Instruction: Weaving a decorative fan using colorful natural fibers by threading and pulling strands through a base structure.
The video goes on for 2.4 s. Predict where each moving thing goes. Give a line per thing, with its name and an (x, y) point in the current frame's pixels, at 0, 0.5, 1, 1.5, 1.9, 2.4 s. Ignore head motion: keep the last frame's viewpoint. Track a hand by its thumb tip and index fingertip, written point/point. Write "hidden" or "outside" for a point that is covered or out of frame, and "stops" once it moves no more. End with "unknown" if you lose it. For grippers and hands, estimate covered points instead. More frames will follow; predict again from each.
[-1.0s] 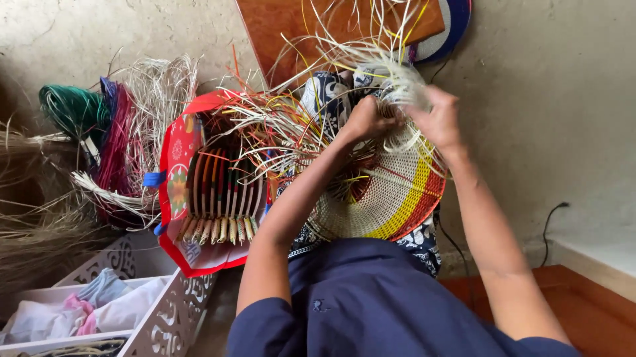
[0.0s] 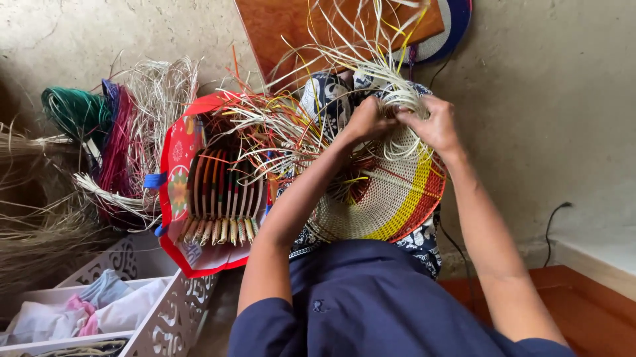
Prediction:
left hand: (406, 123)/(396, 119) (405, 127)/(391, 129) (405, 120)/(395, 120) (408, 128)/(386, 129) (404, 120)/(394, 120) (411, 125)/(393, 122)
right hand: (393, 118)/(408, 113) (407, 129)/(415, 119) (398, 125)/(408, 118) (411, 124)/(428, 127) (399, 117)/(412, 108) (411, 129)/(431, 133)

